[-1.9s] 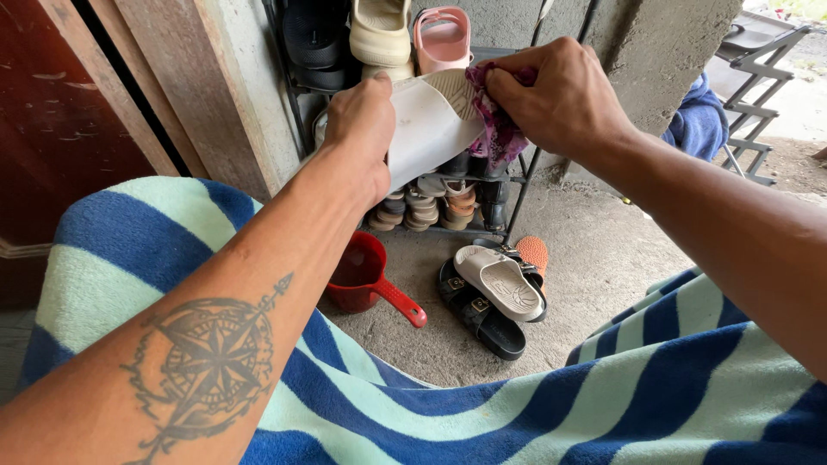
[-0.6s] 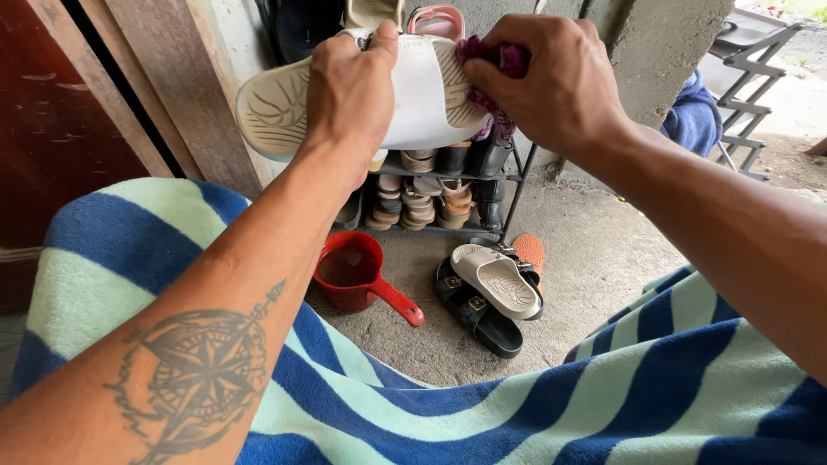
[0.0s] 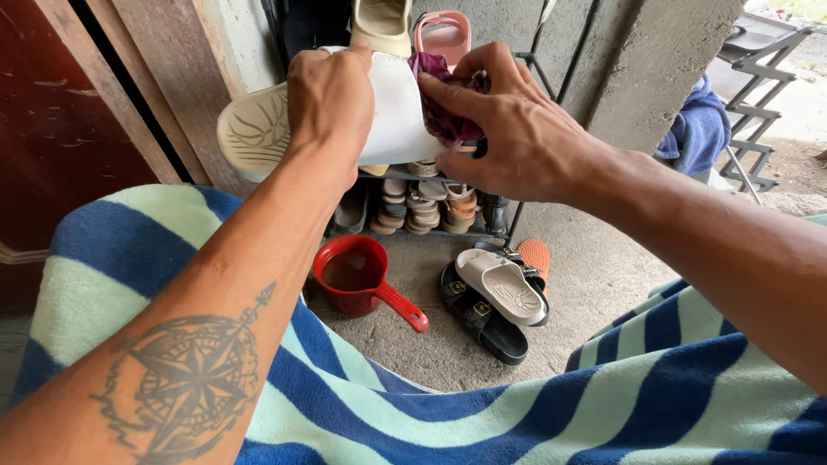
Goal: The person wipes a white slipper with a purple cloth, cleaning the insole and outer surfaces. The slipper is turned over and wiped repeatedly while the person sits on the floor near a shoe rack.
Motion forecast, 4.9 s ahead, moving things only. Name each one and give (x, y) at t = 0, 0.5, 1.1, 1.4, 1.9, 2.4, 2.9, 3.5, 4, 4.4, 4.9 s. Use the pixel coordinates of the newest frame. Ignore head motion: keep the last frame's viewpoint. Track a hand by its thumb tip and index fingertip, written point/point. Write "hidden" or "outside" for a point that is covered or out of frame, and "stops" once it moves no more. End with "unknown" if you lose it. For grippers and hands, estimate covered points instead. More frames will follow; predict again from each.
white slipper: (377, 114) (372, 111) (379, 124) (366, 132) (375, 121) (387, 113) (373, 118) (383, 137) (381, 171) (386, 173) (387, 146)
purple cloth: (450, 103) (456, 112) (478, 140) (449, 179) (448, 147) (464, 116) (527, 55) (452, 137) (451, 164) (454, 176) (464, 151)
left hand: (359, 42)/(374, 84) (349, 40)/(363, 88) (366, 65)/(376, 106) (370, 73)/(380, 93) (365, 57)/(380, 78) (365, 52)/(384, 63) (341, 50)/(355, 85) (359, 78)/(369, 115) (378, 117)/(388, 136) (383, 121)/(390, 145) (372, 88)/(388, 112)
right hand: (450, 159)/(427, 75) (455, 169)/(430, 123) (432, 126)/(448, 150) (403, 206)/(405, 203) (412, 167)/(409, 168) (426, 132)/(439, 106) (514, 25)/(508, 44) (446, 171)/(430, 130) (445, 210)/(437, 137) (439, 215)/(425, 158) (452, 186)/(433, 179)

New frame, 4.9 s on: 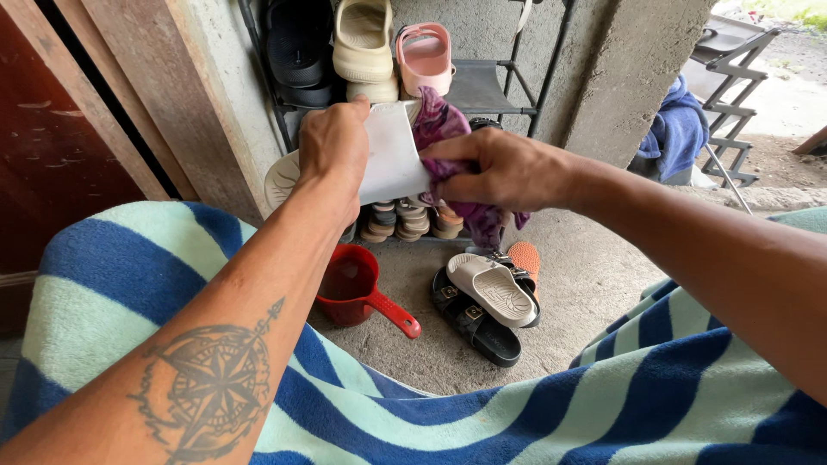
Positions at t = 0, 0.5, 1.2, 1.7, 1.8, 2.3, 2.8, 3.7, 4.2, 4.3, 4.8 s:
white slipper: (377, 155) (390, 141) (391, 182) (381, 186) (386, 186) (378, 184) (392, 174) (415, 162) (417, 158) (425, 154) (426, 148)
purple cloth: (452, 158) (468, 107) (413, 146) (413, 203) (420, 201) (423, 192) (463, 130) (440, 168) (453, 161) (459, 161) (477, 175)
left hand: (361, 98)/(377, 121) (350, 87)/(363, 98) (332, 93)/(365, 111) (324, 112)/(350, 131) (321, 115)/(348, 133) (317, 123)/(347, 137) (341, 124)/(386, 133) (337, 73)/(406, 92) (337, 63)/(398, 86) (356, 62)/(411, 89) (389, 62)/(430, 85)
right hand: (441, 192)/(423, 186) (459, 111)/(454, 104) (445, 189)/(396, 123) (430, 215)/(382, 159) (431, 212)/(377, 159) (441, 206)/(380, 174) (457, 105)/(441, 100) (450, 171)/(417, 128) (465, 161)/(429, 113) (470, 153)/(437, 104) (470, 146)/(455, 131)

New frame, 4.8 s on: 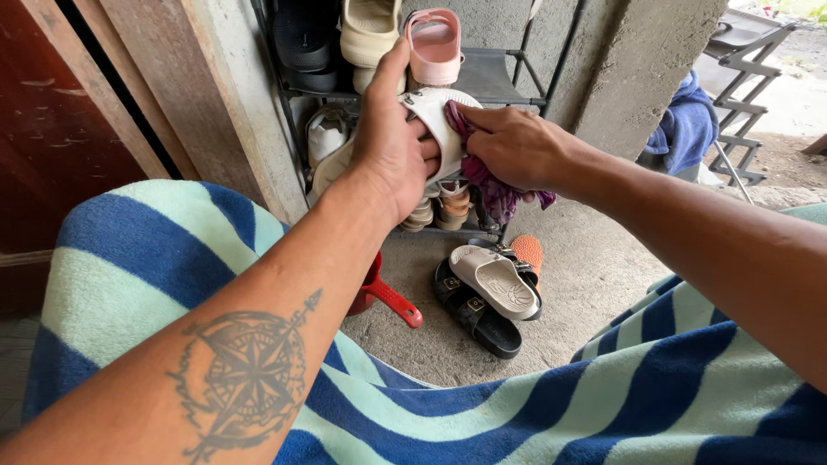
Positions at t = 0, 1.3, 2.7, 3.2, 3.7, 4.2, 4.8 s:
white slipper: (433, 136) (417, 156) (368, 136) (375, 134) (372, 126) (375, 126) (373, 112)
purple cloth: (483, 165) (434, 143) (453, 126) (460, 128) (458, 114) (445, 126) (448, 116)
left hand: (400, 45)/(440, 72) (361, 38)/(446, 78) (392, 32)/(421, 57) (403, 43)/(424, 45) (442, 118)/(450, 131) (438, 159)/(442, 158) (430, 148)/(436, 152)
right hand: (477, 135)/(463, 120) (448, 160)/(413, 102) (475, 123)/(446, 68) (476, 126)/(436, 69) (468, 128)/(425, 72) (467, 127)/(420, 86) (466, 121)/(420, 73)

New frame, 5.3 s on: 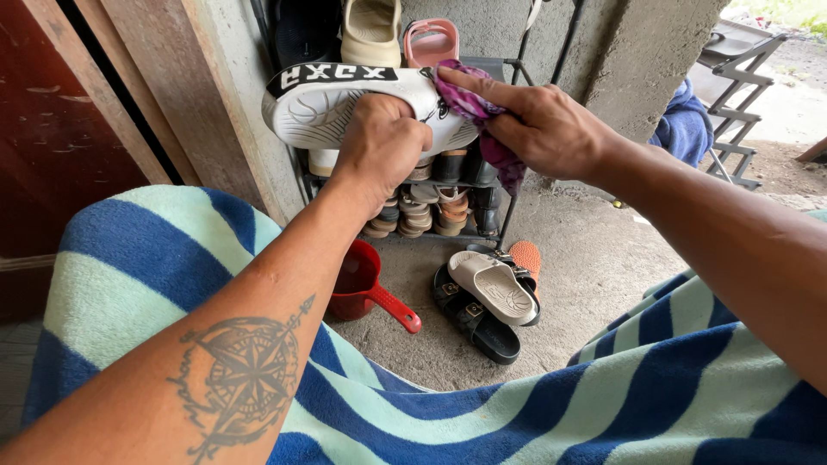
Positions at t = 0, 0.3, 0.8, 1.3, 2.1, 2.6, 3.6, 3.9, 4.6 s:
white slipper: (381, 101) (374, 95) (379, 94) (376, 90) (373, 94) (392, 104) (414, 150) (409, 178) (473, 150)
purple cloth: (478, 114) (491, 110) (482, 117) (485, 101) (463, 102) (510, 158) (458, 86) (436, 96) (537, 86)
left hand: (426, 140)/(416, 155) (418, 130)/(410, 143) (419, 135)/(408, 150) (411, 137)/(418, 153) (418, 124)/(404, 138) (396, 108)/(393, 90) (404, 108)/(407, 114) (386, 116)/(405, 118) (398, 97)/(430, 166)
right hand: (490, 115)/(449, 60) (506, 111)/(471, 56) (494, 106)/(448, 64) (485, 77)/(460, 85) (471, 96)/(455, 46) (497, 129)/(494, 116) (464, 90)/(462, 103) (429, 107)/(446, 50) (530, 53)/(510, 63)

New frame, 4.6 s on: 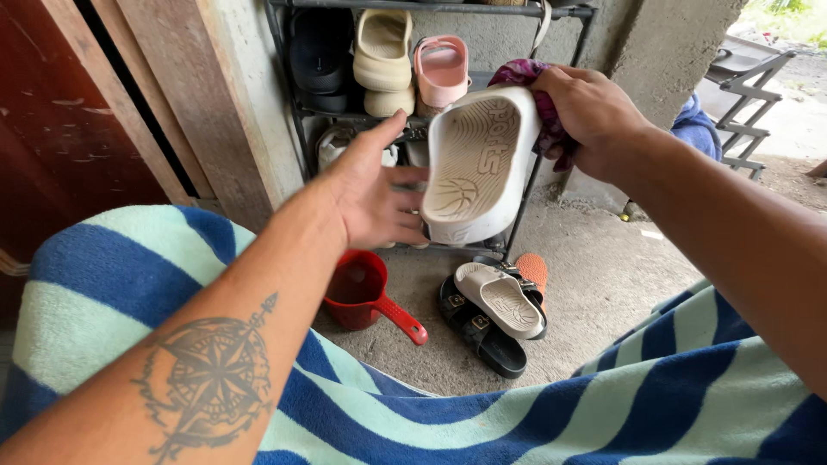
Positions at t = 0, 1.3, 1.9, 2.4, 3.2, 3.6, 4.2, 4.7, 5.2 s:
white slipper: (478, 165) (421, 148) (387, 145) (398, 162) (355, 133) (353, 118) (374, 93) (403, 104) (369, 131)
purple cloth: (540, 103) (456, 95) (402, 165) (407, 159) (383, 156) (363, 115) (410, 108) (431, 121) (406, 149)
left hand: (404, 115)/(436, 181) (379, 85)/(446, 92) (348, 109)/(419, 111) (372, 119)/(435, 129) (316, 96)/(385, 95) (318, 77)/(387, 76) (342, 59)/(412, 93) (192, 238)/(175, 221) (244, 218)/(244, 219)
right hand: (533, 72)/(513, 82) (472, 53)/(428, 80) (398, 176)/(411, 193) (407, 163)/(403, 152) (415, 170)/(392, 151) (386, 132)/(370, 123) (400, 161)/(418, 95) (411, 159)/(430, 111) (387, 202)/(413, 133)

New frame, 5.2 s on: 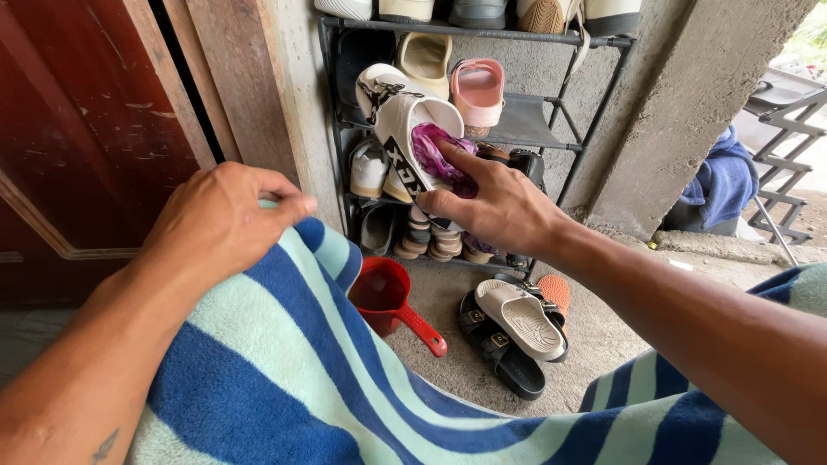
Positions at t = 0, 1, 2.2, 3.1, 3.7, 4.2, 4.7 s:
white slipper: (411, 136) (451, 131) (432, 157) (447, 175) (431, 177) (436, 178) (437, 174)
purple cloth: (445, 155) (479, 146) (459, 167) (463, 138) (444, 139) (450, 135) (447, 131)
left hand: (290, 208)/(289, 210) (405, 55)/(397, 81) (410, 97)/(437, 139) (428, 99)/(458, 159) (408, 104)/(441, 152) (415, 98)/(448, 152) (413, 96)/(445, 155)
right hand: (423, 203)/(451, 141) (455, 185)/(474, 142) (452, 183)/(454, 186) (471, 165)/(453, 118) (459, 171)/(439, 113) (463, 168)/(445, 108) (465, 157)/(442, 108)

